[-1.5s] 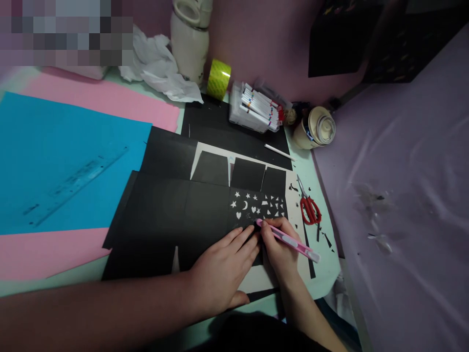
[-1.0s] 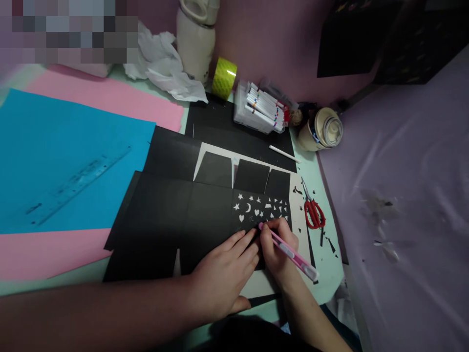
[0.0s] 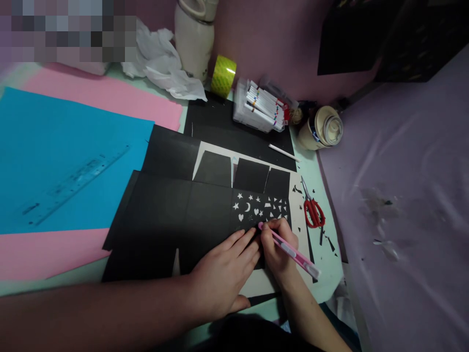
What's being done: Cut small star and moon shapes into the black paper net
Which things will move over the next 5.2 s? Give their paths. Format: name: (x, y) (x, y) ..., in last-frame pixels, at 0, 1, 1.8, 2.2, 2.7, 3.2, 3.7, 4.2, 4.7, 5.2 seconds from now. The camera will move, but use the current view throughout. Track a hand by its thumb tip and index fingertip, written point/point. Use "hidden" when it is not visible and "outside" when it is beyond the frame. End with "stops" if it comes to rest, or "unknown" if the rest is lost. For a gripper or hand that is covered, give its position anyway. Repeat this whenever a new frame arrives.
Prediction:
pink pen-style craft knife: (289, 249) (288, 250) (289, 249) (289, 250) (289, 249) (288, 249) (299, 241) (295, 220) (290, 217) (289, 216)
right hand: (264, 225)/(266, 233) (263, 226)/(265, 234) (264, 226)/(265, 234) (264, 226)/(265, 234) (263, 226)/(265, 233) (263, 226)/(264, 233) (271, 223)/(272, 222) (272, 224)/(272, 219) (272, 228)/(267, 224) (270, 227)/(266, 223)

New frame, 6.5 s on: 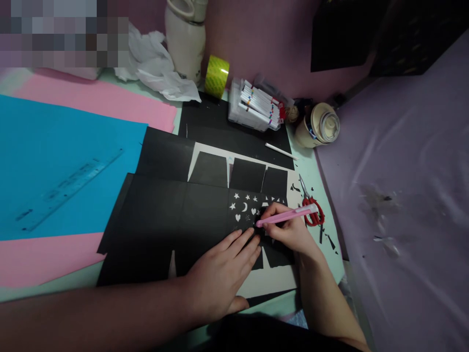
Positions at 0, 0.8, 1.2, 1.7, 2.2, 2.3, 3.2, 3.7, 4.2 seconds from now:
pink pen-style craft knife: (287, 216) (287, 215) (293, 216) (290, 237) (287, 244) (287, 244) (285, 240) (285, 239) (291, 237)
left hand: (253, 304)/(261, 250) (254, 304)/(262, 250) (253, 303)/(261, 249) (254, 302)/(262, 248) (254, 302)/(261, 248) (253, 303)/(261, 248) (251, 284)/(257, 252) (254, 304)/(263, 247) (254, 303)/(262, 248)
right hand: (265, 226)/(264, 223) (265, 223)/(265, 221) (269, 219)/(272, 219) (264, 225)/(267, 230) (262, 229)/(266, 235) (261, 229)/(266, 235) (257, 227)/(260, 236) (260, 226)/(265, 234) (267, 224)/(268, 232)

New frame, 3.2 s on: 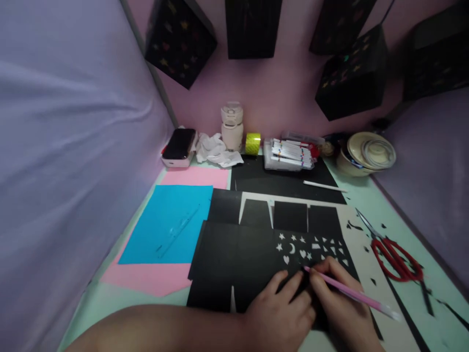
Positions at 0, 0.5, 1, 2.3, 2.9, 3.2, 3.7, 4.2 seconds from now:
pink pen-style craft knife: (350, 291) (348, 289) (355, 288) (351, 292) (350, 292) (351, 293) (352, 294) (359, 296)
left hand: (314, 345)/(316, 303) outside/(322, 298) outside/(321, 299) outside/(321, 298) outside/(322, 298) outside/(321, 298) outside/(321, 299) outside/(322, 299)
right hand: (310, 270)/(316, 282) (312, 269)/(320, 280) (321, 268)/(324, 278) (315, 270)/(321, 280) (313, 269)/(318, 279) (315, 270)/(320, 280) (314, 270)/(320, 279) (321, 270)/(323, 271)

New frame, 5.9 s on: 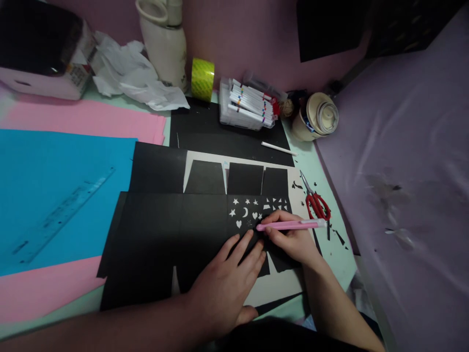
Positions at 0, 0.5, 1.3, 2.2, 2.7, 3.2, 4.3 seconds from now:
left hand: (262, 311)/(265, 255) (263, 310)/(265, 255) (263, 311)/(266, 254) (262, 310)/(265, 255) (264, 311)/(264, 255) (264, 311)/(265, 255) (255, 324)/(259, 242)

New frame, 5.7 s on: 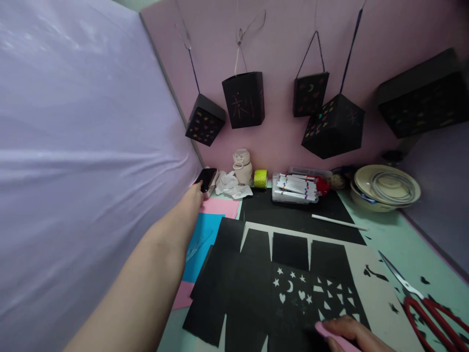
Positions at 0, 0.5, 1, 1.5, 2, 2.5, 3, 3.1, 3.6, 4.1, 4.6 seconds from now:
pink pen-style craft knife: hidden hidden (366, 348) (358, 333) (361, 340) (361, 333) (380, 345) (378, 347) outside (356, 325) (344, 324)
left hand: (209, 176)/(207, 178) (201, 183)/(201, 185) (246, 321)/(254, 311) outside outside outside outside outside outside outside outside

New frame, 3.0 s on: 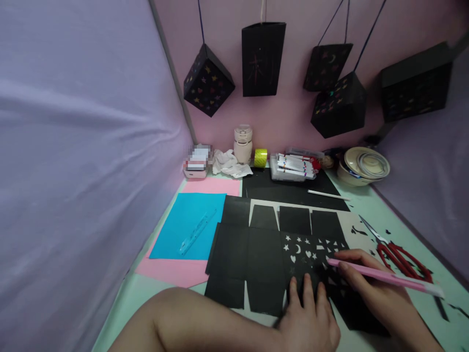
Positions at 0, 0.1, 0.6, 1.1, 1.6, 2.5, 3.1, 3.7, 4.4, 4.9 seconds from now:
pink pen-style craft knife: (381, 276) (381, 277) (403, 277) (361, 267) (350, 268) (349, 266) (355, 271) stops
left hand: (337, 322)/(328, 300) (337, 322)/(328, 299) outside/(334, 304) outside/(335, 307) outside/(337, 310) outside/(338, 312) (341, 321)/(330, 296) (340, 320)/(328, 296) (340, 319)/(329, 295) outside/(332, 306)
right hand: (340, 262)/(337, 260) (340, 262)/(337, 261) (354, 260)/(354, 263) (333, 263)/(335, 263) (324, 263)/(329, 269) stops

